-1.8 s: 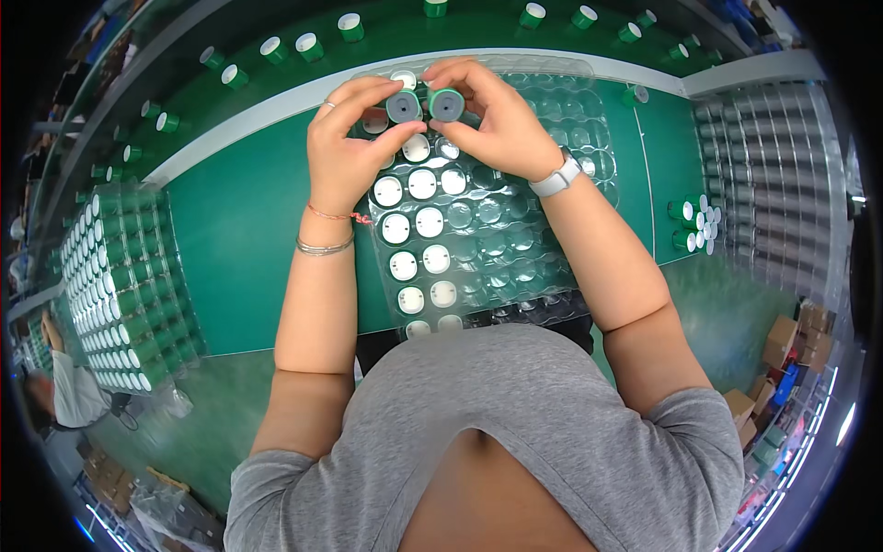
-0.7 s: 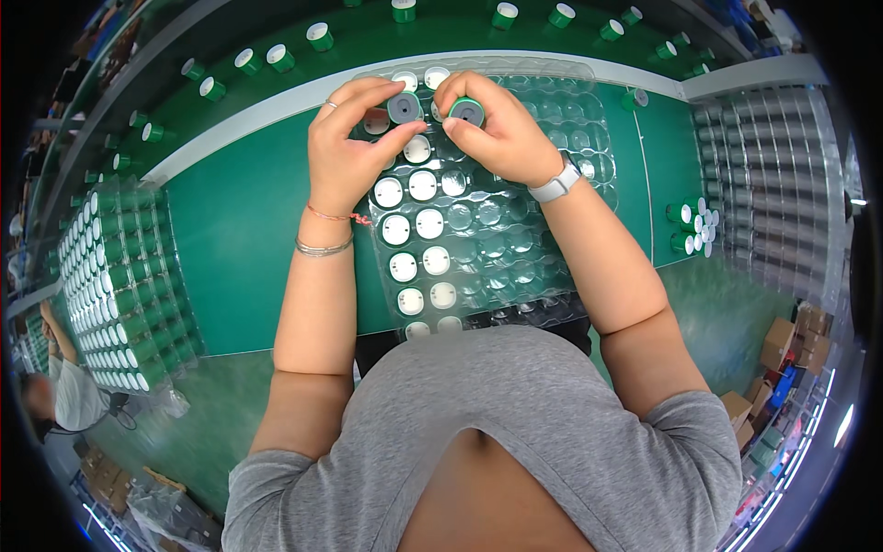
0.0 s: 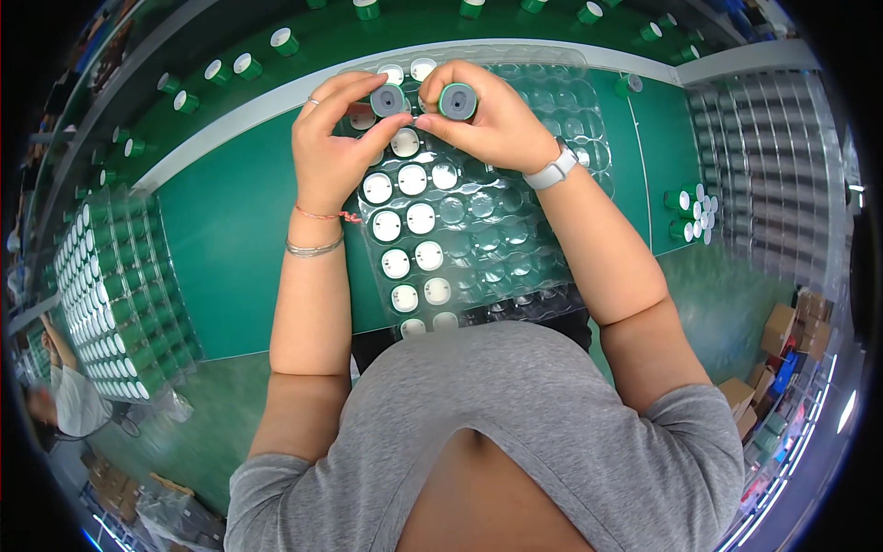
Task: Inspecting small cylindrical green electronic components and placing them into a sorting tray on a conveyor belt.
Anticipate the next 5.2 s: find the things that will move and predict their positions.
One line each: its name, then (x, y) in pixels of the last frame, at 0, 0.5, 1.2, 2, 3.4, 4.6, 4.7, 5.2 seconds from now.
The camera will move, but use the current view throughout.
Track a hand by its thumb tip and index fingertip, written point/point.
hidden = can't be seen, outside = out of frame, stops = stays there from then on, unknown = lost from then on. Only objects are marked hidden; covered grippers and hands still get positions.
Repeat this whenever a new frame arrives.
green cylindrical component: (389, 101) (391, 100) (371, 85) (453, 170) (446, 173) stops
green cylindrical component: (457, 101) (454, 108) (447, 119) hidden (438, 136) stops
green cylindrical component: hidden hidden hidden hidden (407, 77) (433, 81) (432, 82) (423, 82)
green cylindrical component: hidden hidden hidden hidden (378, 67) (390, 89) (390, 91) (384, 81)
left hand: (403, 116)/(386, 79) (404, 118)/(387, 77) (373, 104)/(358, 59) (363, 95)/(360, 67) (377, 91)/(358, 53) (393, 111)/(382, 69) (393, 111)/(381, 72) (375, 78)/(372, 63)
right hand: (422, 124)/(434, 104) (423, 125)/(431, 107) (446, 130)/(447, 96) (453, 193)/(438, 153) (392, 87)/(369, 48) (434, 101)/(419, 61) (433, 101)/(419, 63) (424, 78)/(427, 79)

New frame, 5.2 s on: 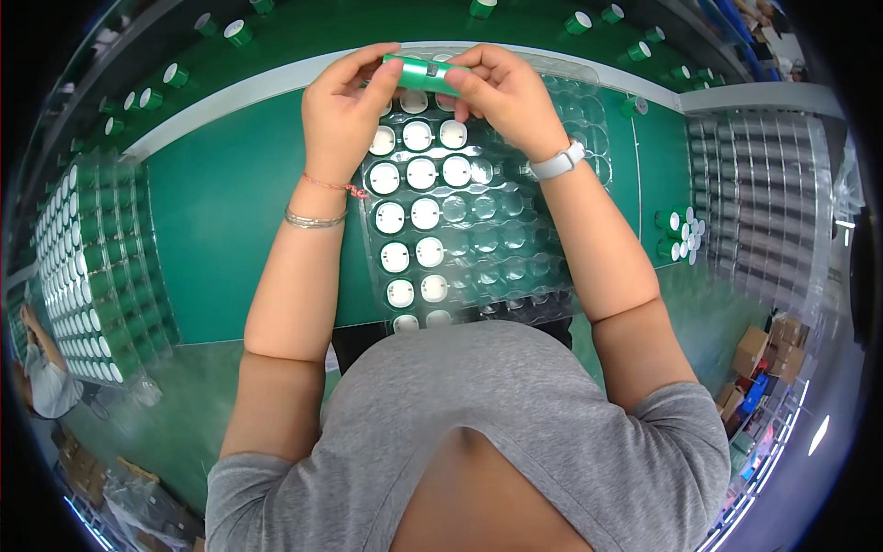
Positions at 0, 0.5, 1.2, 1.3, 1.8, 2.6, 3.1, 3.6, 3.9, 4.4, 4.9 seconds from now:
green cylindrical component: (444, 79) (452, 81) (452, 84) (450, 83) (467, 192) (464, 210) stops
green cylindrical component: (407, 72) (416, 82) (419, 86) (418, 85) (403, 71) (475, 247) (467, 248) stops
green cylindrical component: hidden hidden hidden hidden (557, 12) (557, 12) (557, 12) (495, 24) (462, 33) (493, 105) (493, 96)
green cylindrical component: hidden hidden hidden hidden hidden outside outside outside (437, 24) (433, 92) (440, 100)
left hand: (399, 67)/(397, 51) (429, 106)/(416, 60) (423, 110)/(413, 64) (422, 108)/(414, 64) (409, 94)/(387, 58) (388, 106)/(381, 59) (376, 68)/(373, 59) (368, 66)/(365, 57) (379, 78)/(366, 52) (414, 118)/(411, 78) (417, 127)/(420, 81)
right hand: (447, 74)/(448, 76) (446, 103)/(451, 66) (443, 106)/(450, 68) (443, 106)/(451, 68) (472, 213)/(460, 175) (477, 261)/(466, 234) (511, 44)/(529, 7) outside (443, 41)/(442, 12) (465, 135)/(470, 77) (469, 133)/(475, 94)

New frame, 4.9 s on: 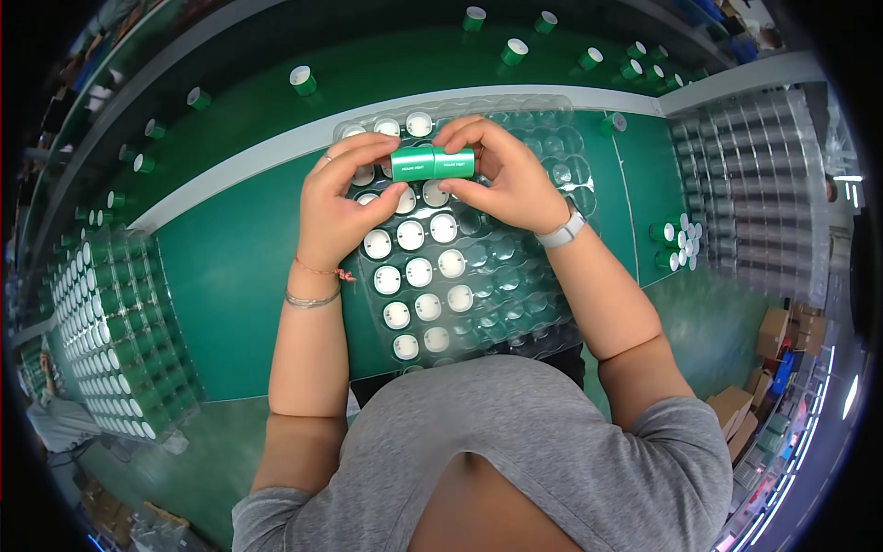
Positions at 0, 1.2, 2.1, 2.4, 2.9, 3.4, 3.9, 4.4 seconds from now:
green cylindrical component: (454, 163) (442, 149) (437, 152) (463, 250) (458, 307) stops
green cylindrical component: (413, 164) (383, 155) (403, 157) (375, 132) (424, 247) (469, 352) (466, 335) (466, 335)
green cylindrical component: hidden hidden hidden hidden hidden hidden (596, 69) (545, 81)
left hand: (398, 189)/(393, 145) (390, 166)/(375, 122) (408, 179)/(395, 138) (364, 152)/(354, 112) (424, 277)/(426, 203) (399, 290)/(385, 233) (305, 127)/(302, 109) (283, 116)/(284, 106)
right hand: (447, 187)/(447, 150) (437, 172)/(432, 129) (437, 176)/(426, 131) (469, 279)/(457, 240) (464, 348)/(463, 298) (474, 377)/(461, 349) (551, 137)/(555, 103) (536, 54)/(532, 34)

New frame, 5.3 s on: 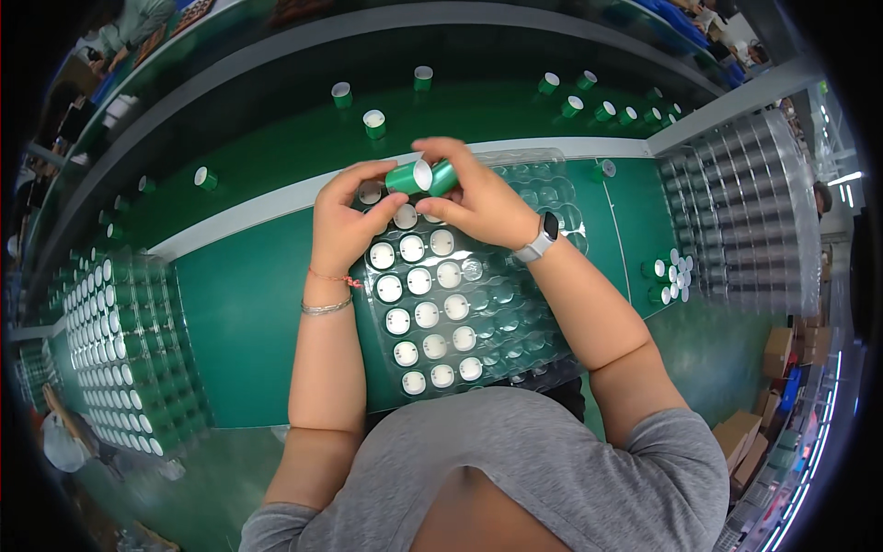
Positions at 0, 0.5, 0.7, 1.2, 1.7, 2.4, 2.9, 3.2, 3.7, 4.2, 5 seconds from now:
green cylindrical component: (441, 178) (441, 175) (438, 176) (441, 174) (439, 184) (435, 168) (431, 172) (432, 174) (433, 175) (432, 176) (459, 170)
left hand: (402, 201)/(393, 164) (400, 199)/(390, 159) (399, 198)/(392, 159) (402, 200)/(395, 161) (398, 181)/(396, 172) (401, 186)/(391, 150) (413, 198)/(407, 160) (413, 198)/(409, 163) (414, 200)/(410, 165) (414, 200)/(411, 167) (409, 194)/(402, 156)
right hand: (425, 199)/(420, 144) (440, 189)/(444, 129) (438, 193)/(431, 159) (441, 195)/(434, 161) (435, 170)/(440, 178) (435, 188)/(427, 151) (436, 192)/(421, 156) (438, 192)/(421, 157) (438, 196)/(422, 158) (439, 194)/(422, 160) (457, 185)/(443, 147)

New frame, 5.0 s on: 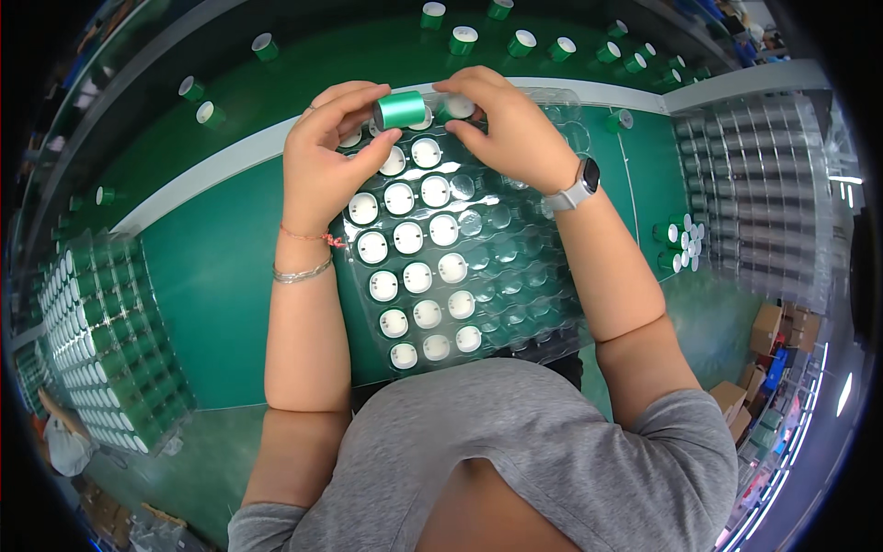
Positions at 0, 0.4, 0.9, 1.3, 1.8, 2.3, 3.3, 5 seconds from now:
green cylindrical component: (400, 110) (433, 114) (467, 151) (457, 148) stops
green cylindrical component: (561, 48) (561, 48) (561, 48) hidden hidden hidden (441, 87) (422, 92)
green cylindrical component: (521, 43) (521, 43) (521, 43) (521, 43) (470, 42) (397, 99) (382, 100) (361, 95)
left hand: (395, 134)/(387, 89) (403, 143)/(393, 93) (380, 129)/(382, 95) (382, 129)/(385, 96) (383, 130)/(387, 99) (401, 144)/(383, 90) (380, 129)/(366, 81) (357, 101)/(354, 64)
right hand: (454, 124)/(438, 80) (449, 140)/(433, 100) (464, 168)/(442, 137) (502, 73)/(498, 47) (471, 63)/(459, 29) (416, 126)/(399, 80) (449, 114)/(434, 64) (428, 119)/(426, 72)

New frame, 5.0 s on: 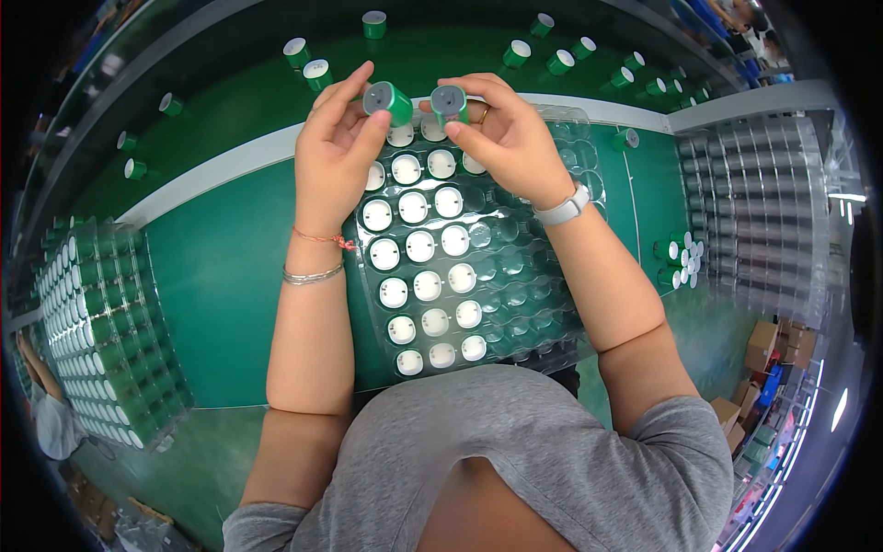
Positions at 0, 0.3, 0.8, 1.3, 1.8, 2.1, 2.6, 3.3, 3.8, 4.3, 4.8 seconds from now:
green cylindrical component: (448, 103) (444, 108) (443, 114) (445, 116) (495, 172) (485, 194) stops
green cylindrical component: (388, 102) (403, 112) (406, 114) (408, 119) (408, 121) (416, 135) (500, 229) (490, 234) stops
green cylindrical component: (584, 48) (584, 48) (584, 48) (584, 48) (584, 48) (584, 48) (584, 48) (518, 36) (510, 55) (481, 128) (475, 107)
green cylindrical component: (560, 62) (560, 62) (560, 62) (560, 62) (560, 62) (560, 62) (560, 62) (560, 62) (472, 42) (426, 105) (411, 93)
left hand: (378, 108)/(377, 71) (409, 135)/(401, 86) (413, 140)/(406, 92) (414, 142)/(405, 93) (406, 143)/(396, 99) (407, 156)/(398, 109) (389, 130)/(399, 106) (386, 123)/(398, 102) (388, 132)/(397, 107) (418, 156)/(397, 90) (409, 146)/(398, 99)
right hand: (447, 130)/(446, 84) (445, 134)/(439, 89) (444, 141)/(434, 96) (445, 138)/(434, 96) (496, 191)/(477, 154) (455, 203)/(452, 148) (509, 243)/(496, 208) (517, 47)/(506, 19) (457, 72)/(454, 36) (429, 147)/(421, 102) (453, 143)/(455, 99)

